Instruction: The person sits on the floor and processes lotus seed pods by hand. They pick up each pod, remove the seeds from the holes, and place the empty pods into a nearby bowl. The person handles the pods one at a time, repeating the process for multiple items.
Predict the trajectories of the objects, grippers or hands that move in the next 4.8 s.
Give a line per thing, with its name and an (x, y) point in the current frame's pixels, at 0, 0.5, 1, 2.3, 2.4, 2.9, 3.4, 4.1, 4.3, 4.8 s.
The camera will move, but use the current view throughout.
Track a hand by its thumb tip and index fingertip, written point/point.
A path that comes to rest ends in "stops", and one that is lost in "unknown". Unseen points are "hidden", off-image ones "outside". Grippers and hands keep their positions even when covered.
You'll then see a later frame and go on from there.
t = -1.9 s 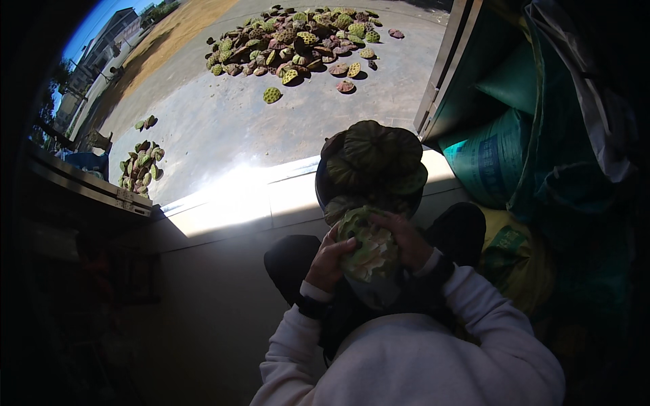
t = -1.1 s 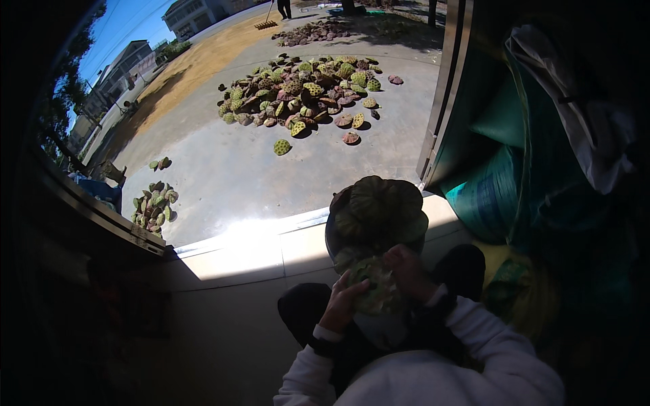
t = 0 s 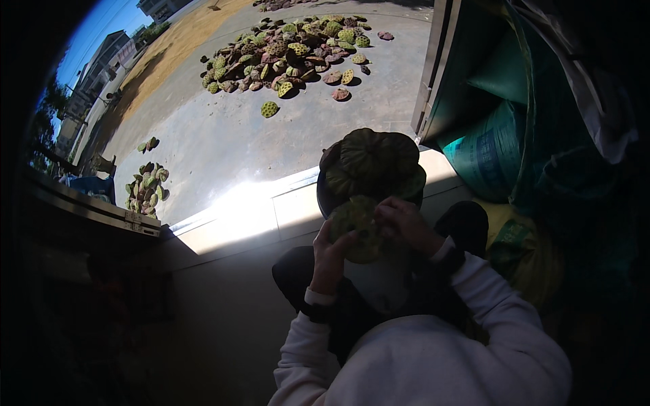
green lotus seed pod: (359, 229) (358, 225) (360, 227) (370, 232) (371, 232) (373, 232) (374, 241) (371, 251) (364, 243) (366, 248)
left hand: (354, 234)/(348, 215) (351, 230)/(347, 214) (359, 232)/(349, 214) (364, 231)/(362, 216) (367, 231)/(364, 216) (364, 230)/(361, 215) (374, 236)/(365, 218) (359, 240)/(362, 221) (350, 234)/(352, 221) (356, 235)/(353, 224)
right hand: (380, 211)/(377, 212) (377, 229)/(375, 221) (390, 218)/(383, 223) (382, 227)/(382, 225) (384, 218)/(383, 222) (386, 228)/(385, 225) (371, 231)/(376, 228) (371, 235)/(371, 236) (385, 215)/(381, 222) (368, 227)/(369, 214)

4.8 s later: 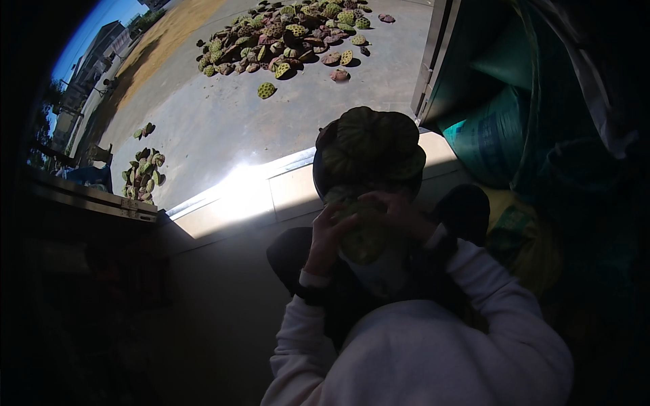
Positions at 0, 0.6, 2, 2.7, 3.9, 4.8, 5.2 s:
green lotus seed pod: (363, 230) (371, 235) (374, 239) (378, 258) (396, 249) hidden hidden
left hand: (352, 216)/(350, 205) (363, 233)/(356, 210) (367, 228)/(359, 212) (371, 247)/(367, 231) (340, 290)/(338, 288) (330, 337)/(328, 334) (321, 325)/(318, 323)
right hand: (365, 208)/(366, 195) (370, 212)/(361, 210) (363, 227)/(380, 224) (369, 237)/(375, 240) (407, 230)/(398, 225) (374, 301)/(363, 294) (354, 305)/(347, 300)

